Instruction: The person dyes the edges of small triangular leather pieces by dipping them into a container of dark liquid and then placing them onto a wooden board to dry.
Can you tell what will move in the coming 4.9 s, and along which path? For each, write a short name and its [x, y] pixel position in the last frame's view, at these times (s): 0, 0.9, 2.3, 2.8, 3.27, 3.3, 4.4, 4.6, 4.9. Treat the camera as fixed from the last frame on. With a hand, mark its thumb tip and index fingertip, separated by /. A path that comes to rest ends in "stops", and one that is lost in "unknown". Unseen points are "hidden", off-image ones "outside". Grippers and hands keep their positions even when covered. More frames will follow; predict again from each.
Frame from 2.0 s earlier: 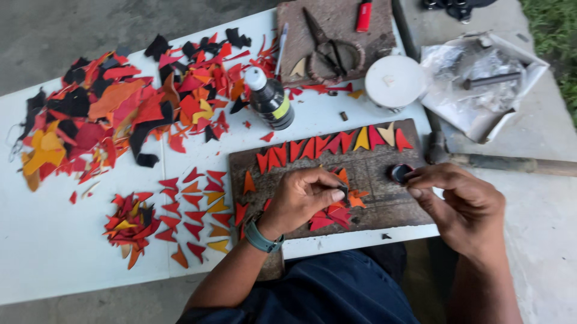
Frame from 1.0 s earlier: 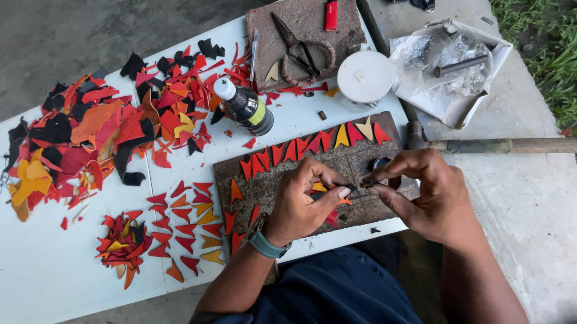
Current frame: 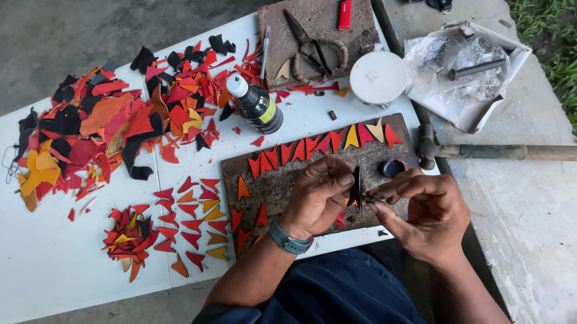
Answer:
black triangular leather piece: [357, 186] [364, 184] [355, 165] [355, 176] [370, 195] [369, 194] [362, 191] stops
small dye applicator: [370, 198] [377, 178] [374, 216] [387, 214] [399, 200] [401, 197] [389, 172] stops
left hand: [345, 178]/[346, 170] [354, 192]/[355, 170] [346, 167]/[338, 150] [349, 174]/[335, 151] [353, 188]/[341, 161] [351, 187]/[340, 161] stops
right hand: [377, 207]/[406, 192] [383, 187]/[414, 172] [379, 222]/[393, 191] [391, 219]/[405, 187] [406, 202]/[424, 175] [408, 199]/[427, 175] [393, 182]/[427, 170] [388, 186]/[422, 173] [391, 183]/[428, 169]

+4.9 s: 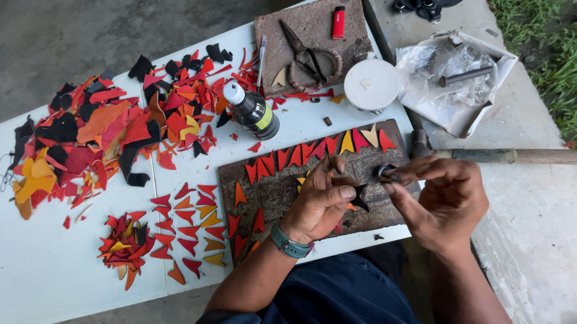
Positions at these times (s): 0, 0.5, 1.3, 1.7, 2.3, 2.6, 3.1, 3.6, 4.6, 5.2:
black triangular leather piece: [359, 197] [357, 192] [354, 204] [356, 206] [355, 198] [351, 194] [349, 180] [353, 201] [355, 197] [349, 196]
small dye applicator: [386, 178] [371, 186] [373, 199] [371, 200] [378, 205] [377, 211] [361, 223] [385, 205] [377, 192] [376, 202]
left hand: [346, 192]/[341, 166] [344, 189]/[341, 167] [342, 195]/[340, 167] [345, 197]/[335, 167] [343, 195]/[322, 170] [341, 193]/[318, 169] [339, 180]/[319, 160] [344, 198]/[328, 168] [356, 206]/[342, 171] [350, 202]/[331, 180]
right hand: [389, 187]/[424, 173] [381, 194]/[417, 183] [382, 205]/[417, 188] [382, 207]/[412, 185] [390, 209]/[413, 187] [392, 215]/[414, 194] [367, 230]/[366, 188] [393, 213]/[409, 184] [387, 198]/[407, 176] [387, 207]/[407, 186]

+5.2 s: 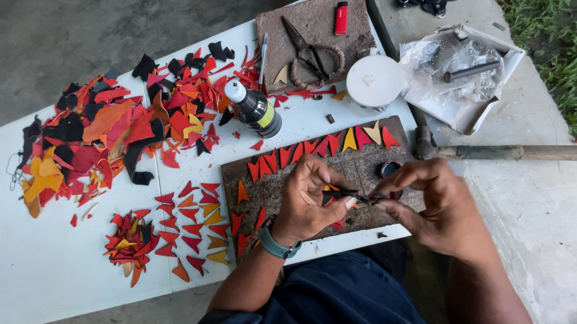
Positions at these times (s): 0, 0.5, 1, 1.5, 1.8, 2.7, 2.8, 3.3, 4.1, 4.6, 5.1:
black triangular leather piece: [347, 193] [339, 191] [337, 191] [336, 176] [346, 182] [333, 172] [333, 171] [332, 174] [351, 183] [357, 199] [357, 199]
small dye applicator: [374, 200] [380, 198] [376, 201] [380, 192] [370, 185] [385, 165] [385, 165] [378, 169] [365, 199] [371, 175] [371, 178]
left hand: [348, 200]/[328, 178] [343, 197]/[321, 177] [342, 195]/[321, 176] [333, 179]/[331, 169] [342, 185]/[343, 177] [324, 173]/[321, 163] [324, 173]/[321, 165] [324, 174]/[320, 156] [341, 182]/[339, 162] [347, 197]/[342, 172] [348, 199]/[347, 172]
right hand: [385, 205]/[405, 183] [387, 208]/[417, 192] [382, 209]/[410, 193] [386, 197]/[409, 179] [374, 191]/[398, 173] [385, 168]/[390, 154] [386, 167]/[391, 154] [387, 173]/[403, 159] [373, 208]/[399, 193] [376, 185]/[408, 171] [380, 189]/[409, 174]

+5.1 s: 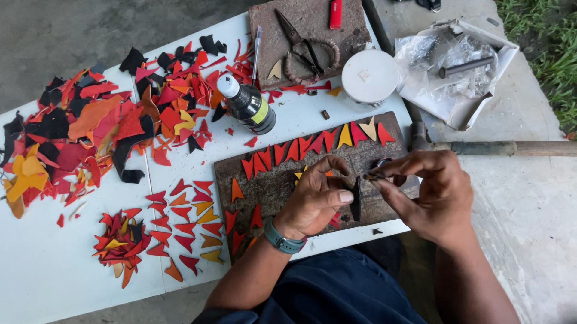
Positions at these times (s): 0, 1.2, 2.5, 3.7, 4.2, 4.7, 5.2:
black triangular leather piece: [356, 198] [346, 169] [225, 168] [216, 170] stops
small dye applicator: [371, 176] [372, 199] [413, 160] [433, 151] [398, 162] [379, 160] [378, 163]
left hand: [346, 197]/[345, 169] [335, 170]/[330, 159] [233, 169]/[212, 162] [308, 185]/[301, 183] [324, 175]/[329, 172] [327, 175]/[326, 170] [331, 176]/[328, 174]
right hand: [379, 188]/[409, 173] [377, 206]/[402, 190] [421, 172]/[444, 161] [435, 163]/[441, 158] [408, 166]/[408, 158] [390, 162]/[387, 155] [388, 165]/[381, 160]

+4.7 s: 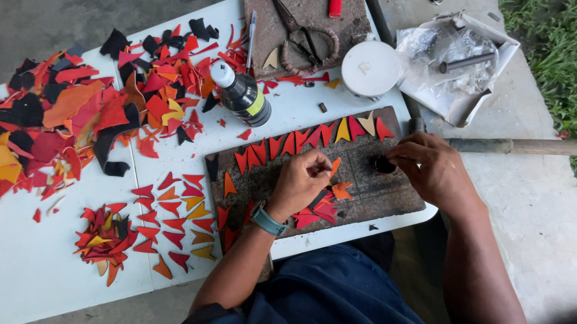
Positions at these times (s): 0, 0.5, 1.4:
small dye applicator: [385, 157] [384, 161] [390, 171]
orange triangular leather piece: [334, 167] [329, 171] [365, 179]
left hand: [330, 172]/[330, 168] [335, 174]/[331, 172] [361, 180]/[359, 166]
right hand: [396, 160]/[393, 153] [394, 163]/[387, 157] [400, 178]/[414, 160]

